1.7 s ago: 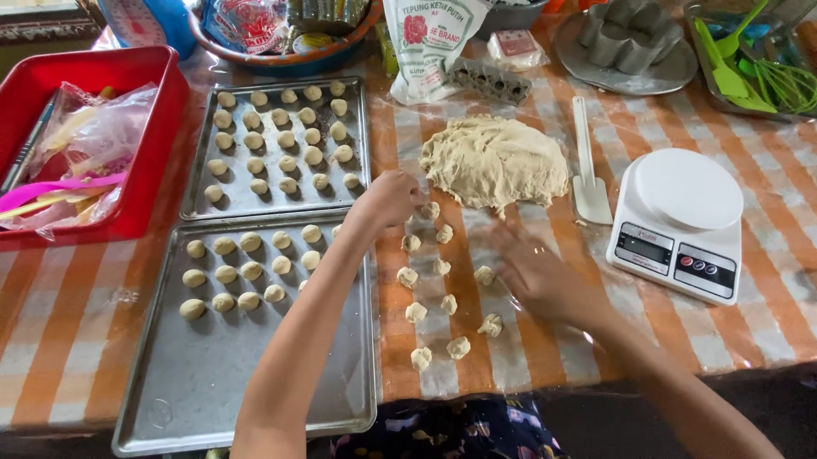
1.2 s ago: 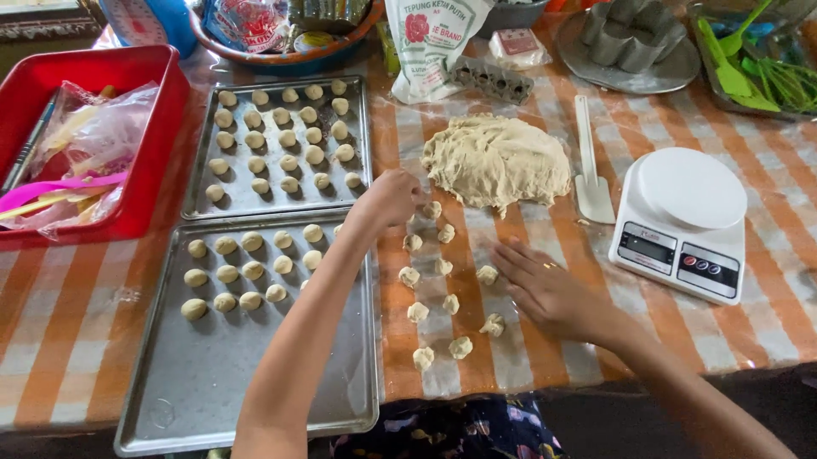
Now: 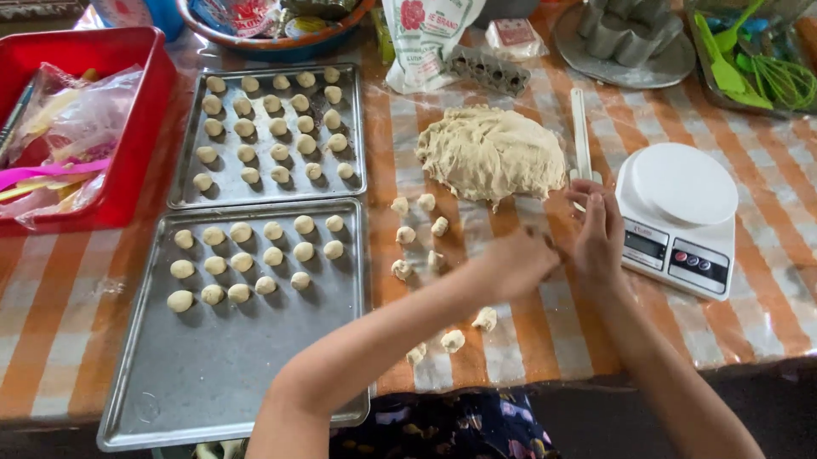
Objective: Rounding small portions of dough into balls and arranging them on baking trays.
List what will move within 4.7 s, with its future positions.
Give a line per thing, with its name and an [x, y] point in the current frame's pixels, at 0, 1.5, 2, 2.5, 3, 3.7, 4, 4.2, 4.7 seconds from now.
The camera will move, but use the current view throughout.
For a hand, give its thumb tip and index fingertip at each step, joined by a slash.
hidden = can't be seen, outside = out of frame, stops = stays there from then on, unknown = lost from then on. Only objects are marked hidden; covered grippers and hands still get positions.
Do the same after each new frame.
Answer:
left hand: [541, 278]/[531, 285] [395, 200]/[397, 196] [412, 190]/[397, 203] [403, 191]/[396, 199] [399, 194]/[398, 201] [396, 197]/[394, 205] [398, 203]/[392, 211] [393, 213]/[397, 208] [393, 216]/[395, 210]
right hand: [601, 196]/[580, 192] [515, 272]/[509, 264] [492, 259]/[481, 228] [496, 285]/[485, 248] [505, 276]/[491, 240] [485, 294]/[463, 260] [499, 253]/[490, 247] [507, 287]/[488, 263] [514, 244]/[518, 204]

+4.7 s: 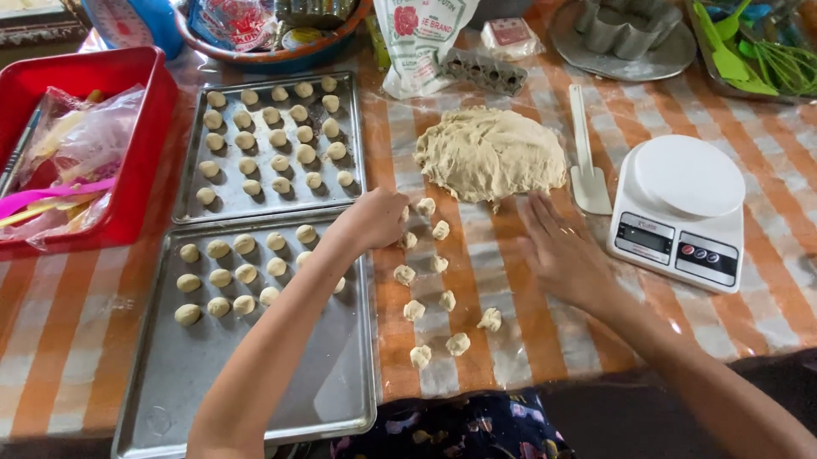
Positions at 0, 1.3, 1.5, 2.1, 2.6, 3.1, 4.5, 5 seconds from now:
small dough ball: hidden hidden hidden hidden [524, 261] hidden [181, 353] [173, 352]
left hand: [397, 222]/[399, 216] [394, 230]/[391, 227] [394, 230]/[392, 227] [395, 232]/[393, 226] [412, 198]/[413, 194] [521, 285]/[529, 288] [185, 363]/[186, 344] [345, 277]/[372, 252]
right hand: [519, 246]/[522, 207] [507, 231]/[513, 191] [480, 282]/[466, 241] [514, 253]/[510, 211] [514, 235]/[509, 200] [589, 180]/[559, 157] [432, 252]/[426, 241] [514, 273]/[497, 226]

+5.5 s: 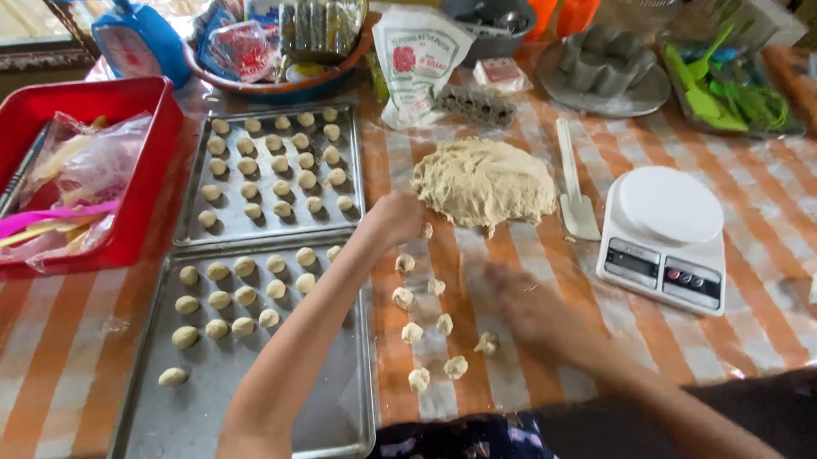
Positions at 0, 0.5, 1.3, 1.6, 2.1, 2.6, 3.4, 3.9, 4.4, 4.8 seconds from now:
right hand: [503, 308]/[496, 277] [504, 262]/[504, 224] [494, 266]/[497, 222] [481, 286]/[474, 244] [487, 272]/[488, 228] [498, 258]/[497, 221] [478, 294]/[468, 254] [501, 278]/[495, 237] [493, 262]/[487, 228] [508, 275]/[502, 238]

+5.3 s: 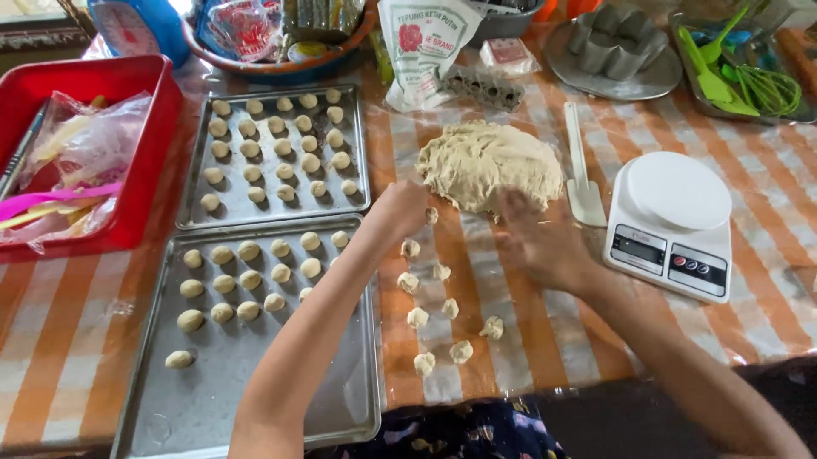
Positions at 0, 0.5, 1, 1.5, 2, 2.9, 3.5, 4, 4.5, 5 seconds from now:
small dough ball: hidden hidden [512, 270] hidden hidden hidden [217, 322] [217, 346] stops
left hand: [416, 213]/[411, 216] [413, 217]/[408, 220] [414, 218]/[408, 212] [512, 283]/[518, 286] [556, 297]/[553, 274] [504, 284]/[507, 291] [219, 337]/[223, 318] [223, 358]/[222, 340] [176, 365]/[177, 344] [209, 362]/[204, 344]
right hand: [492, 267]/[484, 228] [490, 255]/[482, 214] [525, 212]/[506, 182] [578, 179]/[547, 181] [571, 185]/[540, 191] [549, 191]/[533, 200] stops

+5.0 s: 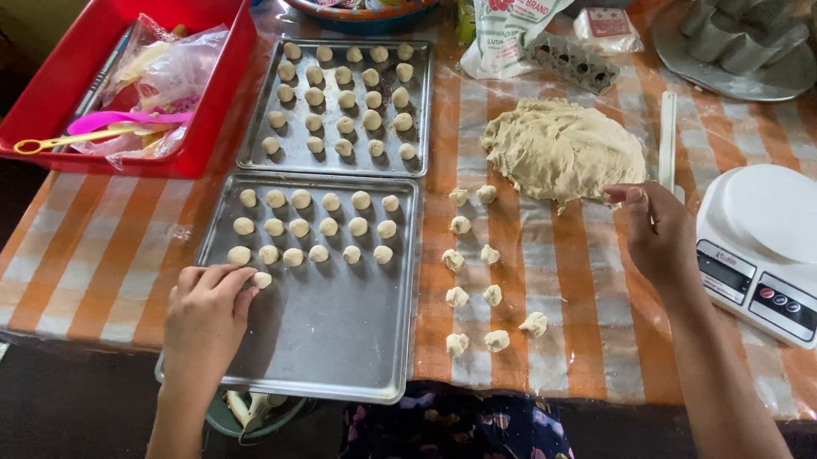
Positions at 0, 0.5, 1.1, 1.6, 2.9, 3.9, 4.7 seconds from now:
left hand: [253, 292]/[251, 275] [267, 291]/[269, 272] [459, 195]/[468, 186] [474, 187]/[474, 174] [469, 172]/[468, 164] stops
right hand: [635, 187]/[608, 191] [616, 194]/[602, 189] [560, 260]/[553, 253] [539, 283]/[527, 248] [546, 234]/[545, 192] [503, 252]/[501, 208] [518, 244]/[514, 203]

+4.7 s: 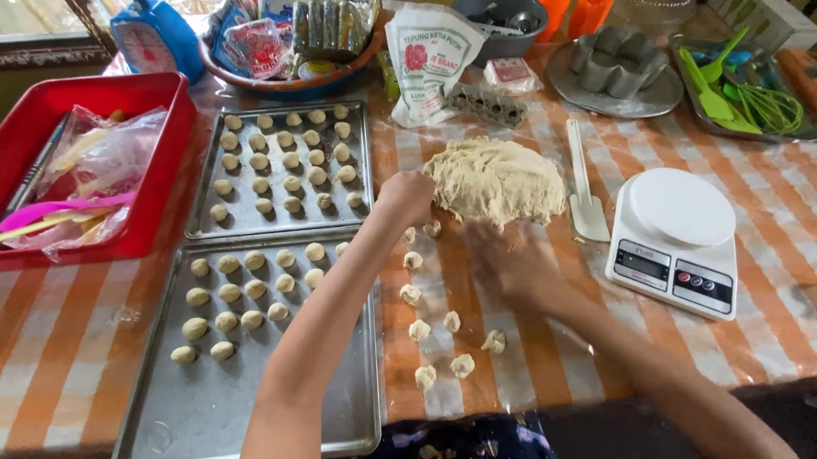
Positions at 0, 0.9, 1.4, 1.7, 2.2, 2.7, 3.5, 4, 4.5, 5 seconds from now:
small dough ball: hidden [516, 283] hidden hidden hidden [260, 347] stops
small dough piece: [433, 228] [433, 228] [433, 228] [433, 228] [433, 228] [433, 228] [470, 234] [497, 238] hidden hidden
left hand: [421, 211]/[418, 205] [426, 207]/[426, 211] [504, 276]/[505, 276] [528, 261]/[534, 267] [347, 285]/[337, 298] [265, 357]/[263, 343] [424, 246]/[431, 234] [485, 249]/[490, 227] [400, 328]/[404, 311] [424, 224]/[411, 226]
right hand: [470, 271]/[460, 234] [512, 212]/[513, 177] [563, 188]/[547, 176] [568, 187]/[547, 178] [561, 193]/[544, 184] [559, 191]/[544, 182] [533, 206]/[521, 201] [499, 241]/[493, 228] [498, 279]/[484, 246] [485, 291]/[469, 252]

